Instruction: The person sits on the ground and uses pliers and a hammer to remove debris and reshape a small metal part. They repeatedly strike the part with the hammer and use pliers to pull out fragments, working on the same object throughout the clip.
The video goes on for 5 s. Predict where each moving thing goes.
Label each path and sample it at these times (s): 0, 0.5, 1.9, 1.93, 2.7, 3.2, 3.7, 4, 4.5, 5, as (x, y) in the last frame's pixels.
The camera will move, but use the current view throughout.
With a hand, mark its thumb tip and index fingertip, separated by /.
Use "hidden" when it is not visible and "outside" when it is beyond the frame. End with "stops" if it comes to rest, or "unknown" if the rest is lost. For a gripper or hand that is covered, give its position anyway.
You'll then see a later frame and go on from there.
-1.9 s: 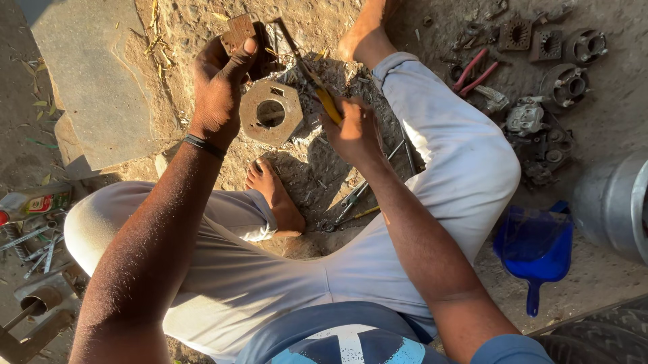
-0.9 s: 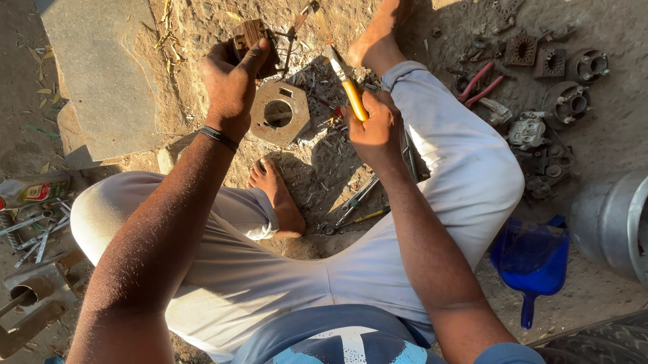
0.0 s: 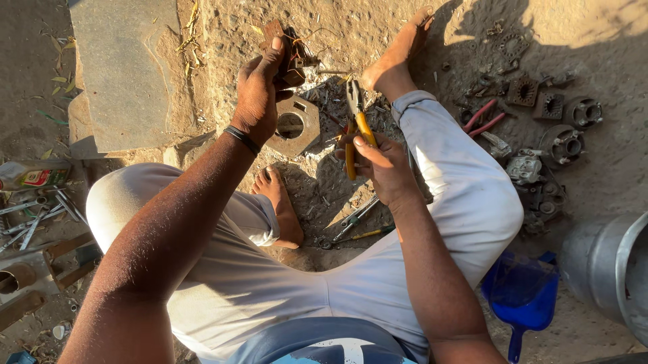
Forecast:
rusty square motor core with copper wire: (285, 56) (305, 68) (291, 95) (290, 97) (278, 94) (265, 54) (239, 68) (277, 88) (283, 96) (290, 108)
yellow-handled pliers: (357, 123) (338, 129) (337, 127) (336, 129) (343, 130) (317, 128) (347, 143) (333, 148) (333, 148) (334, 156)
left hand: (273, 44)/(289, 61) (302, 64)/(309, 80) (254, 77)/(290, 72) (254, 79)/(289, 77) (287, 106)/(288, 86) (249, 36)/(267, 49) (194, 40)/(244, 39) (246, 65)/(279, 82) (252, 72)/(293, 85) (261, 77)/(304, 96)
right hand: (359, 139)/(348, 134) (349, 145)/(336, 150) (339, 163)/(330, 141) (338, 164)/(329, 142) (344, 157)/(343, 153) (321, 148)/(333, 152) (344, 174)/(335, 174) (332, 176)/(325, 161) (338, 177)/(334, 189) (341, 191)/(330, 193)

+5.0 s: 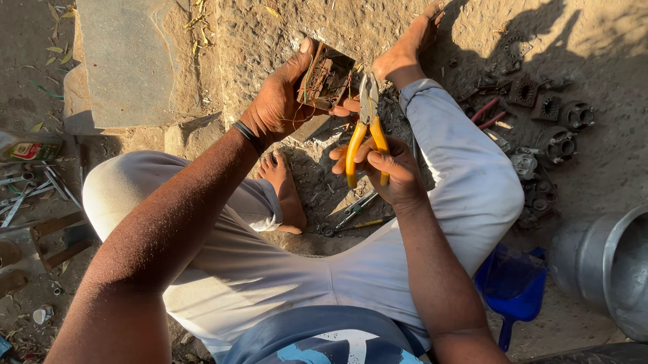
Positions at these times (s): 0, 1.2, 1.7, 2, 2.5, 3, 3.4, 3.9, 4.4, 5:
rusty square motor core with copper wire: (326, 78) (337, 88) (332, 81) (335, 82) (328, 69) (324, 83) (329, 98) (316, 100) (323, 108) (321, 107)
yellow-handled pliers: (369, 124) (381, 115) (383, 110) (378, 110) (350, 157) (379, 103) (384, 96) (372, 94) (370, 98) (339, 123)
left hand: (305, 42)/(338, 69) (353, 109)/(331, 75) (350, 107)/(328, 66) (353, 112)/(332, 64) (345, 98)/(319, 53) (337, 109)/(318, 59) (344, 113)/(333, 75) (326, 115)/(310, 80) (325, 118)/(319, 94) (329, 118)/(318, 82)
right hand: (372, 159)/(362, 161) (372, 134)/(375, 134) (370, 129)/(374, 138) (367, 129)/(378, 141) (355, 169)/(366, 168) (378, 125)/(378, 131) (381, 115)/(385, 127) (372, 115)/(377, 128) (359, 116)/(358, 117) (327, 134)/(334, 139)

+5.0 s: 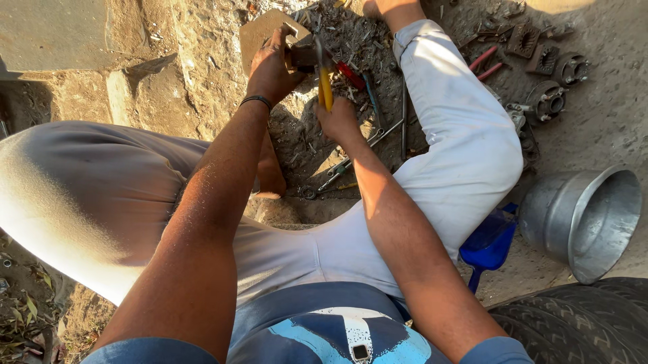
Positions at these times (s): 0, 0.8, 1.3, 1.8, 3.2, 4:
rusty square motor core with copper wire: (302, 58) (302, 57) (324, 55) (351, 73) (359, 83) (338, 78)
yellow-handled pliers: (324, 79) (335, 75) (370, 56) (420, 48) (436, 26) (495, 36)
left hand: (311, 72)/(297, 25) (310, 80)/(290, 43) (332, 63)/(311, 40) (332, 60)/(325, 60) (357, 129)/(358, 15) (337, 109)/(336, 56)
right hand: (310, 93)/(318, 98) (316, 91)/(324, 98) (349, 63)/(345, 71) (388, 82)/(373, 66) (381, 74)/(381, 52) (490, 43)/(478, 34)

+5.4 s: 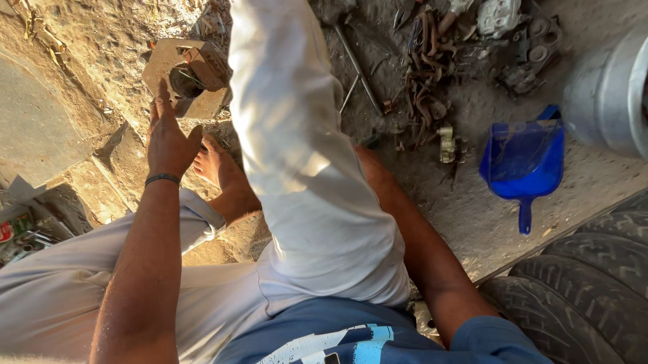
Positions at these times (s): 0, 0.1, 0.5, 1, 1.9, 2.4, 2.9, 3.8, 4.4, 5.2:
metal-handled hammer: (352, 57) (352, 57) (352, 57) (352, 57) (352, 57) (352, 57) (352, 57) hidden hidden outside
steel chisel: (319, 73) (319, 73) (319, 73) (319, 73) (319, 73) (319, 73) (313, 72) (254, 137) (186, 38) (190, 18)
long thin steel rod wrench: (349, 95) (349, 95) (349, 95) (349, 95) (349, 95) (374, 120) (393, 118) hidden hidden hidden
left hand: (200, 131)/(159, 80) (196, 127)/(154, 79) (206, 130)/(172, 86) (212, 130)/(185, 93) (221, 129)/(206, 114) (236, 151)/(225, 145) (243, 154)/(235, 154) (263, 123)/(259, 136) (211, 38)/(192, 30) (210, 24)/(177, 10)
right hand: (333, 159)/(341, 160) (333, 141)/(341, 141) (330, 86)/(331, 63) (348, 86)/(356, 81) (363, 76)/(375, 75) (382, 104)/(384, 112) (321, 92)/(335, 82) (352, 131)/(352, 136) (351, 81)/(353, 89) (470, 49)/(466, 64)

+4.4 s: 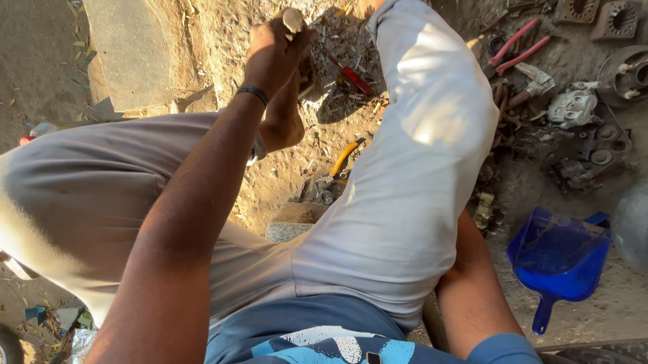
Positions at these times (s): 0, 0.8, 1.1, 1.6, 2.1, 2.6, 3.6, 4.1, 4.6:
metal-handled hammer: hidden (597, 57) outside (361, 29) (627, 32) (358, 70) (368, 61) (332, 64) (419, 47)
steel chisel: (292, 28) (292, 14) (295, 16) (312, 18) (313, 17) (293, 7) (308, 33) (307, 37) (289, 10)
left hand: (314, 32)/(300, 23) (317, 22)/(297, 4) (319, 27)/(301, 1) (324, 36)/(315, 21) (323, 33)/(319, 10) (311, 25)/(304, 23) (320, 47)/(318, 35) (320, 47)/(321, 35) (309, 23)/(296, 21)
right hand: (413, 113)/(411, 122) (536, 114)/(527, 127) outside/(529, 31) (362, 68)/(360, 86) (577, 47)/(536, 52) (351, 119)/(358, 141) (366, 88)/(363, 107) (315, 80)/(330, 106) (387, 66)/(386, 90)

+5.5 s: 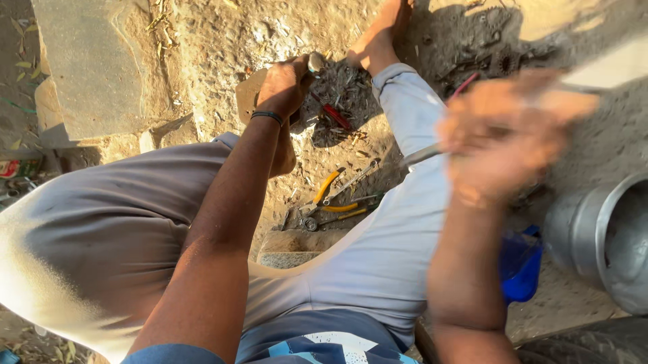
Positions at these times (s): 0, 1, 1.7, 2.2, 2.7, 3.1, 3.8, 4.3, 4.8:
metal-handled hammer: (567, 83) (401, 92) (483, 74) (355, 112) (409, 96) (449, 87) (358, 102) (420, 90) hidden
steel chisel: (313, 68) (294, 69) (314, 75) (304, 74) (279, 46) (310, 52) (300, 63) (303, 59) (316, 66)
left hand: (313, 76)/(312, 60) (306, 77)/(298, 77) (316, 85)/(312, 73) (310, 83)/(303, 78) (297, 55)/(290, 57) (310, 67)/(308, 54) (306, 67)/(300, 57) (310, 72)/(304, 67) (318, 79)/(311, 77)
right hand: (527, 115)/(508, 125) (379, 121)/(381, 137) (457, 106)/(440, 128) (338, 140)/(348, 163) (384, 127)/(384, 142) (414, 125)/(418, 139) (345, 135)/(352, 157) (392, 117)/(395, 136) (539, 73)/(501, 110)

